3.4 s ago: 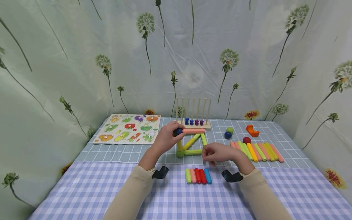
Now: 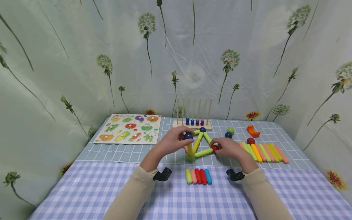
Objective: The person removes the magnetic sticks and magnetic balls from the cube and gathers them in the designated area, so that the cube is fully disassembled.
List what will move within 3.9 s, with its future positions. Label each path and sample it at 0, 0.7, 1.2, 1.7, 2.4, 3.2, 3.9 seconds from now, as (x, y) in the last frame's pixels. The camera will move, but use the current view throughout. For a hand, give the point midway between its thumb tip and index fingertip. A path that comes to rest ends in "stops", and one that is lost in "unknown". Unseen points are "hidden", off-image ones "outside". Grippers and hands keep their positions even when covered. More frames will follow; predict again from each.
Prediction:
dark blue magnetic ball: (188, 137) (193, 139) (193, 139) (196, 141) (207, 140) (208, 133) (223, 123)
long yellow magnetic stick: (190, 149) (195, 149) (194, 149) (196, 151) (204, 151) (205, 144) (205, 144)
green magnetic ball: (190, 157) (195, 157) (195, 157) (196, 158) (203, 157) stops
long light green magnetic stick: (203, 153) (204, 152) (203, 151) (202, 149) (202, 146) (202, 142) (202, 142)
long pink magnetic stick: (186, 149) (188, 150) (188, 148) (186, 151) (191, 154) stops
short light green magnetic stick: (200, 136) (199, 134) (199, 134) (189, 135) (185, 137) stops
red magnetic ball: (215, 149) hidden hidden (208, 138) (204, 136) (201, 133) (201, 133)
long light green magnetic stick: (208, 138) (207, 136) (206, 135) (197, 133) (192, 133) (189, 133) (189, 133)
dark blue magnetic ball: (203, 130) (199, 128) (199, 128) (187, 128) (180, 130) (177, 131) (177, 131)
long light green magnetic stick: (196, 132) (191, 133) (190, 132) (182, 134) (179, 137) stops
left hand: (192, 138) (191, 140) (183, 148) (181, 150) (182, 155) stops
right hand: (211, 151) (207, 150) (205, 151) (202, 148) (200, 142) (201, 134) (219, 122)

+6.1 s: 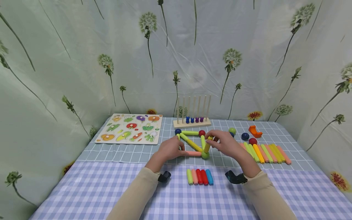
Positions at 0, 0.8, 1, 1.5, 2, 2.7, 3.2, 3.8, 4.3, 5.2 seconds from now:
long yellow magnetic stick: (208, 145) (215, 146) (216, 147) (229, 150) (232, 153) (232, 148) stops
green magnetic ball: (205, 155) (205, 155) (205, 155) (205, 155) (205, 155) (208, 154) (208, 155) (208, 154) (211, 150) (221, 130)
right hand: (205, 142) (214, 143) (215, 142) (223, 142) (224, 144) (203, 156) (203, 158) (203, 159) (204, 155) (218, 133)

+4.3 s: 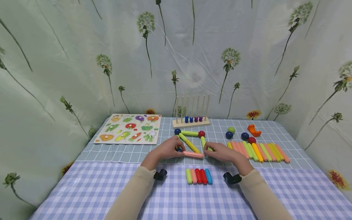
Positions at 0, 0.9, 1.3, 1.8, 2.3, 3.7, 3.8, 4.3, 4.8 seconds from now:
green magnetic ball: (210, 150) (220, 129) (221, 129) (222, 130) stops
long light green magnetic stick: (203, 142) (203, 142) (203, 142) (203, 142) (205, 142) (212, 144) (217, 146) (226, 150) (230, 146)
right hand: (203, 154) (217, 132) (218, 130) (209, 138) (203, 156) (209, 147) (212, 152) (222, 155) (204, 153)

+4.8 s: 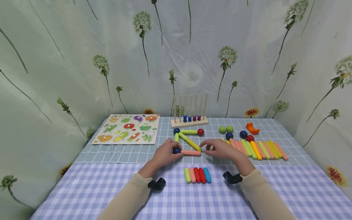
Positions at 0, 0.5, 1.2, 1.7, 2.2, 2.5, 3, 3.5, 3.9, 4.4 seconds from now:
long pink magnetic stick: (191, 153) (192, 155) (205, 144) (220, 147) (222, 149) (223, 147) (224, 145) stops
long yellow magnetic stick: (195, 145) (195, 145) (195, 145) (195, 145) (195, 145) (195, 145) (195, 146) (195, 146) (196, 146) (207, 147)
right hand: (203, 152) (197, 158) (203, 139) (215, 140) (216, 149) (218, 147) (195, 149) (194, 149) (195, 150) (207, 143)

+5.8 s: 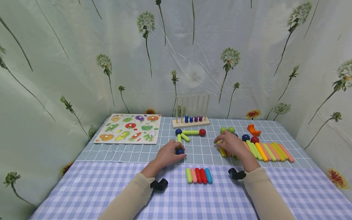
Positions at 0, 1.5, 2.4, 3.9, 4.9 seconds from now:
short light green magnetic stick: (185, 137) (185, 137) (184, 139) (214, 174) (212, 175)
dark blue magnetic ball: (179, 132) (179, 132) (179, 132) (179, 132) (177, 139)
dark blue magnetic ball: (180, 152) (180, 152) (180, 152) (182, 152) (189, 160)
left hand: (184, 154) (184, 155) (184, 155) (183, 152) (188, 161)
right hand: (214, 145) (192, 139) (182, 140) (210, 173) (198, 159)

